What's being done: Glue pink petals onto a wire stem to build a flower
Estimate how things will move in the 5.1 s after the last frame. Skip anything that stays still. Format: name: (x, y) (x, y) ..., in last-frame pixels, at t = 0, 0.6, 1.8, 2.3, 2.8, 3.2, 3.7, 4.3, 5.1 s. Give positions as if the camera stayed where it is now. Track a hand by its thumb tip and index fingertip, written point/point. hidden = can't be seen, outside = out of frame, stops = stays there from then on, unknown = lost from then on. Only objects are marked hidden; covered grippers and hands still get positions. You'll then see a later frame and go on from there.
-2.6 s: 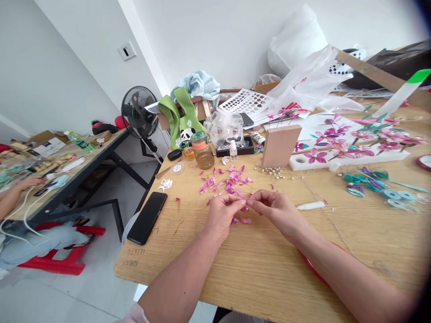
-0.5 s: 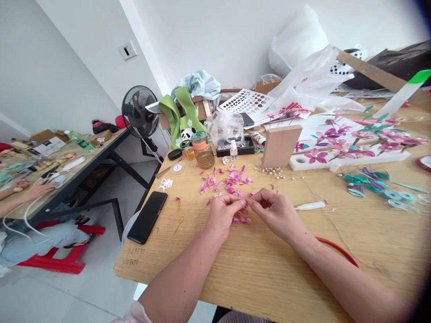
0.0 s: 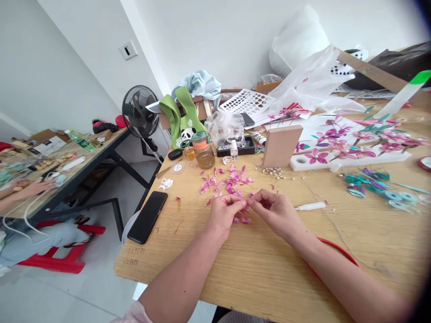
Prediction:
left hand: (248, 203)/(247, 205) (248, 202)/(246, 204) (247, 201)/(247, 204) (248, 201)/(246, 205) (245, 195)/(246, 203) (248, 201)/(246, 202) (250, 204)/(247, 206) (250, 205)/(247, 207) (247, 200)/(248, 201)

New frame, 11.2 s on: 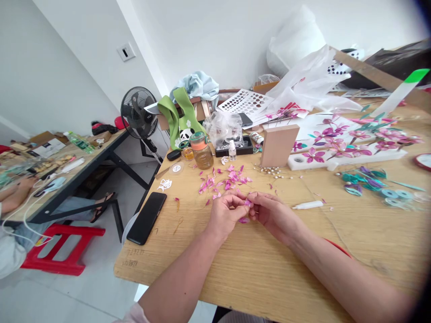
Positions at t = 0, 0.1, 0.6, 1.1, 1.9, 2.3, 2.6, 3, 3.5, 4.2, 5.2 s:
left hand: (253, 207)/(247, 210) (254, 206)/(248, 210) (249, 204)/(244, 207) (250, 204)/(245, 207) (250, 204)/(247, 206) (249, 206)/(246, 208) (250, 206)/(246, 208) (250, 204)/(247, 207) (248, 203)/(244, 203) (249, 204)/(246, 204) (243, 204)/(241, 204)

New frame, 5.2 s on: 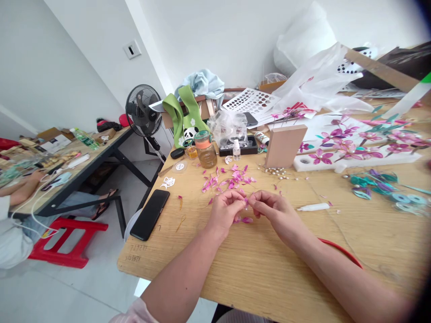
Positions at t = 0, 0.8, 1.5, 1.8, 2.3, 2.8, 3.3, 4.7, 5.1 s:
left hand: (247, 204)/(245, 204) (248, 203)/(245, 203) (247, 203)/(244, 202) (247, 204)/(244, 204) (247, 203)/(244, 204) (245, 202)/(242, 200) (242, 199)/(237, 197) (246, 204)/(244, 203) (246, 205)/(244, 204)
right hand: (248, 199)/(251, 206) (247, 203)/(249, 207) (246, 205)/(249, 209) (245, 205)/(248, 208) (247, 205)/(248, 209) (248, 203)/(247, 206) (241, 208)/(241, 207) (248, 203)/(248, 207) (248, 204)/(249, 209)

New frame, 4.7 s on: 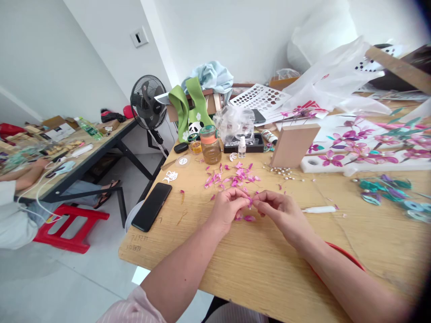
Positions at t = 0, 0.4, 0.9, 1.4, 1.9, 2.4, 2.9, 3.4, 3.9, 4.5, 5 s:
small pink flower on wire stem: (251, 201) (251, 202) (251, 201) (253, 198) (254, 196) (253, 194) (256, 196) (254, 194) (255, 195) (244, 190) (243, 190)
left hand: (250, 201)/(248, 201) (250, 203)/(248, 202) (251, 203)/(249, 202) (245, 200)/(250, 197) (255, 201)/(253, 201) (256, 200)/(252, 201) (260, 203)/(255, 202) (257, 200)/(253, 200) (258, 200)/(254, 201) (241, 189)/(240, 190) (239, 188)/(239, 189)
right hand: (252, 201)/(252, 205) (252, 202)/(253, 207) (253, 203)/(254, 207) (256, 199)/(257, 203) (258, 196)/(259, 200) (259, 193)/(257, 200) (257, 197)/(259, 200) (260, 196)/(256, 200) (257, 197)/(258, 201) (266, 187)/(261, 195) (263, 187)/(264, 200)

